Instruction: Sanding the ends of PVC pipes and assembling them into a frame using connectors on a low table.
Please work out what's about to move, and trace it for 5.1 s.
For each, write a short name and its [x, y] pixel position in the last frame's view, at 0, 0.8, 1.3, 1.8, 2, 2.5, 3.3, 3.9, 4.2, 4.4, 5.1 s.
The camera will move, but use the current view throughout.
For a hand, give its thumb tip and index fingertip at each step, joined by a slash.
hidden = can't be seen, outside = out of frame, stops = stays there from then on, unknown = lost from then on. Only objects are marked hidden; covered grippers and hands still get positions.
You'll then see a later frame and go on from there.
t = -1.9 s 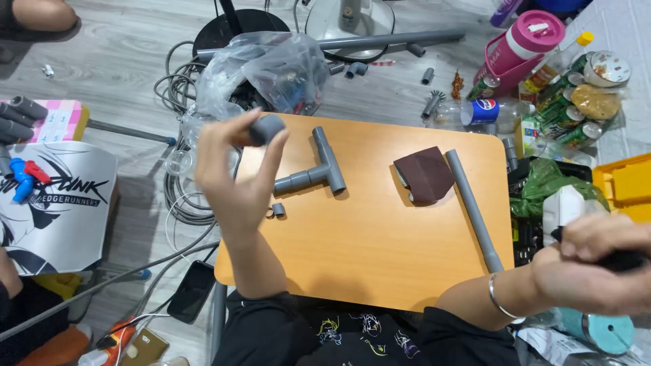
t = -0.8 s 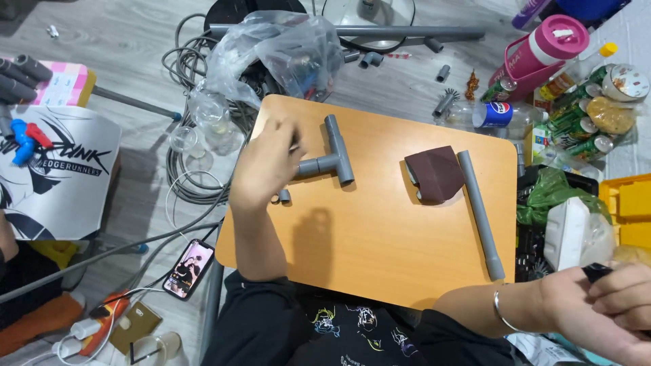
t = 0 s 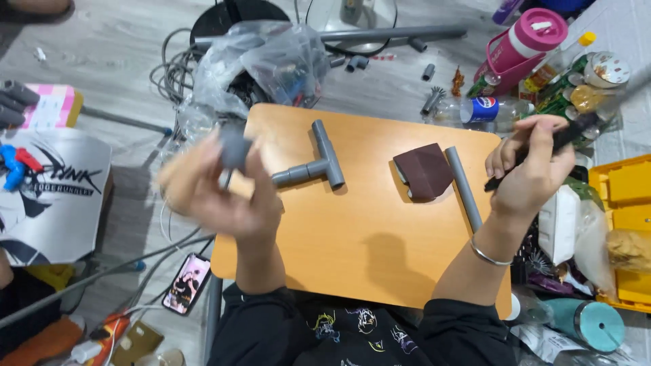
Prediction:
short grey PVC coupling: [233, 148] [305, 115] [331, 102] [366, 154] [377, 171] [399, 204] stops
long blade with black taped handle: [605, 110] [581, 130] [590, 143] [591, 86] [563, 80] [519, 70] [390, 117] [435, 55] hidden hidden hidden
left hand: [258, 142]/[216, 150] [337, 104]/[339, 81] [343, 100]/[342, 84] [336, 142]/[337, 128] [357, 176]/[361, 164] [380, 236]/[397, 180] [406, 127]/[411, 134] [408, 140]/[413, 140] [416, 166]/[421, 165] [411, 165]/[417, 164] [402, 163]/[410, 159]
right hand: [563, 125]/[533, 128] [485, 141]/[451, 167] [460, 138]/[432, 158] [476, 138]/[455, 152] [460, 127]/[440, 146] [438, 139]/[434, 172] [377, 137]/[379, 145] [431, 117]/[433, 135] [590, 108]/[578, 145] [634, 149]/[597, 168] [473, 142]/[477, 156]

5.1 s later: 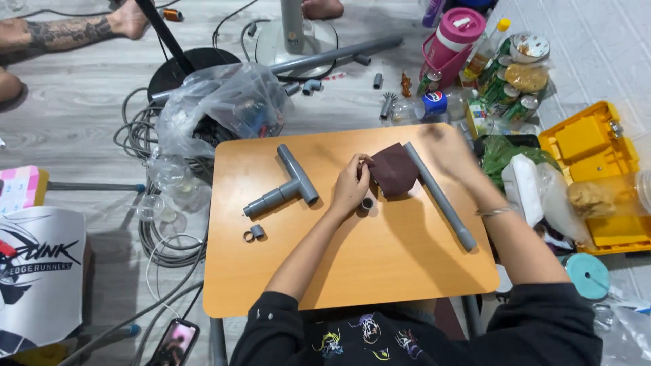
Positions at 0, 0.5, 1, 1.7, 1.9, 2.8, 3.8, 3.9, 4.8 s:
long blade with black taped handle: hidden [362, 108] [323, 148] [415, 112] [412, 71] hidden [326, 146] [347, 91] hidden
left hand: [366, 167]/[373, 162] [363, 167]/[372, 162] [363, 165]/[371, 165] [364, 166]/[375, 166] [365, 167]/[376, 168] [367, 168]/[373, 162] [362, 180]/[368, 172] [364, 171]/[372, 168] [367, 165]/[373, 163]
right hand: [423, 136]/[430, 148] [375, 154]/[383, 172] [364, 133]/[366, 142] [404, 114]/[395, 143] [383, 114]/[387, 145] [597, 340]/[604, 315] [342, 156]/[358, 169] [366, 156]/[384, 173] [543, 77]/[533, 71]

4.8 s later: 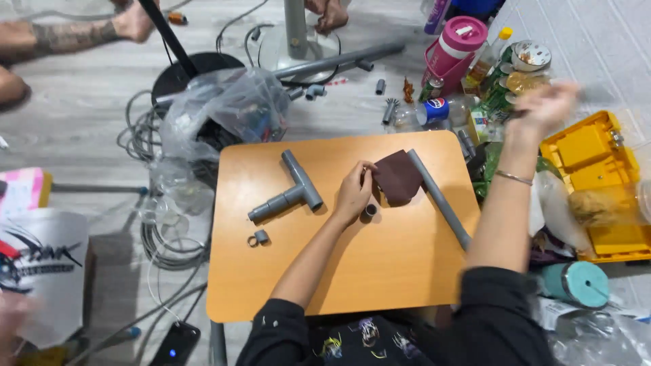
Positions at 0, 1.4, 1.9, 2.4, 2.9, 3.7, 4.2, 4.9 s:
long blade with black taped handle: hidden outside [550, 96] [534, 99] [431, 90] [390, 92] [402, 94] [405, 103]
right hand: [546, 88]/[536, 82] [638, 179]/[578, 186] [513, 132]/[476, 176] [514, 134]/[463, 181] [441, 129]/[408, 179] [393, 140]/[375, 142] [395, 150]/[395, 149] [401, 147]/[397, 150]

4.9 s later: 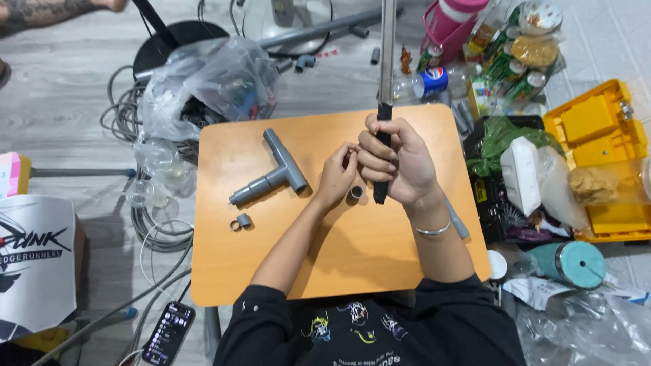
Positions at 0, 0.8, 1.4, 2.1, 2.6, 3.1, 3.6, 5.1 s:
long blade with black taped handle: [387, 71] [634, 170] [272, 180] [263, 155] [309, 103] [589, 217] [448, 69] [576, 143]
left hand: [355, 151]/[363, 150] [354, 154]/[361, 153] [358, 152]/[364, 150] [357, 152]/[362, 147] [357, 157]/[360, 151] [353, 153]/[360, 153] [355, 154]/[362, 151] [265, 161]/[249, 138]
right hand: [382, 121]/[378, 125] [618, 161]/[579, 137] [296, 186]/[300, 197] [313, 190]/[312, 200] [356, 155]/[354, 170] [566, 144]/[600, 132] [412, 87]/[391, 110] [536, 122]/[551, 102]

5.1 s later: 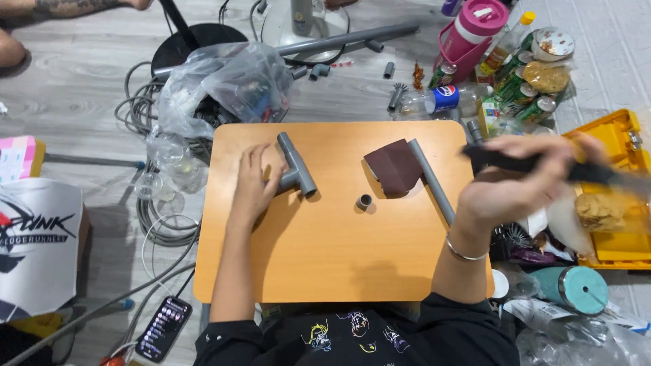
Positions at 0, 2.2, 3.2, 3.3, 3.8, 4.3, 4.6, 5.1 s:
long blade with black taped handle: [605, 176] [623, 279] [431, 89] [432, 88] [354, 158] [318, 136] [353, 133] [346, 115]
T-shaped grey PVC pipe assembly: [290, 179] [302, 165] [302, 165] [302, 165] [302, 165] [300, 164] [305, 161] [299, 163]
right hand: [565, 152]/[582, 133] outside/[647, 319] [410, 169]/[404, 167] [416, 151]/[397, 154] [340, 207]/[337, 199] [351, 174]/[343, 178] [364, 157]/[366, 164] [359, 140]/[359, 139]

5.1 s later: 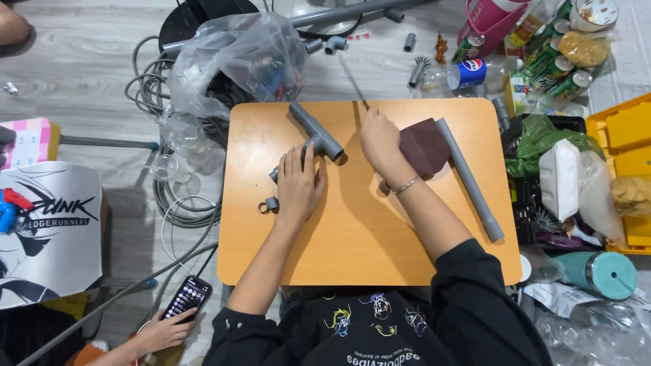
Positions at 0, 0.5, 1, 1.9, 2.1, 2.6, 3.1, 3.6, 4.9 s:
long blade with black taped handle: [359, 94] [377, 94] [345, 129] [360, 117] [545, 94] outside [601, 42] outside outside
T-shaped grey PVC pipe assembly: [310, 146] [312, 135] [291, 150] [297, 157] [296, 157] [291, 155] [309, 157] [308, 154] [304, 154]
left hand: [318, 169]/[312, 143] [316, 148]/[303, 130] [310, 155]/[306, 162] [307, 151]/[314, 171] [304, 151]/[312, 171] [298, 148]/[308, 160] [321, 152]/[320, 166] [325, 155]/[321, 155] [320, 151]/[316, 157]
right hand: [373, 121]/[372, 120] [398, 149]/[394, 133] [379, 171]/[374, 160] [388, 170]/[381, 165] [498, 120]/[476, 141] [599, 73]/[553, 110] [535, 70]/[519, 110] outside [616, 100]/[579, 132]

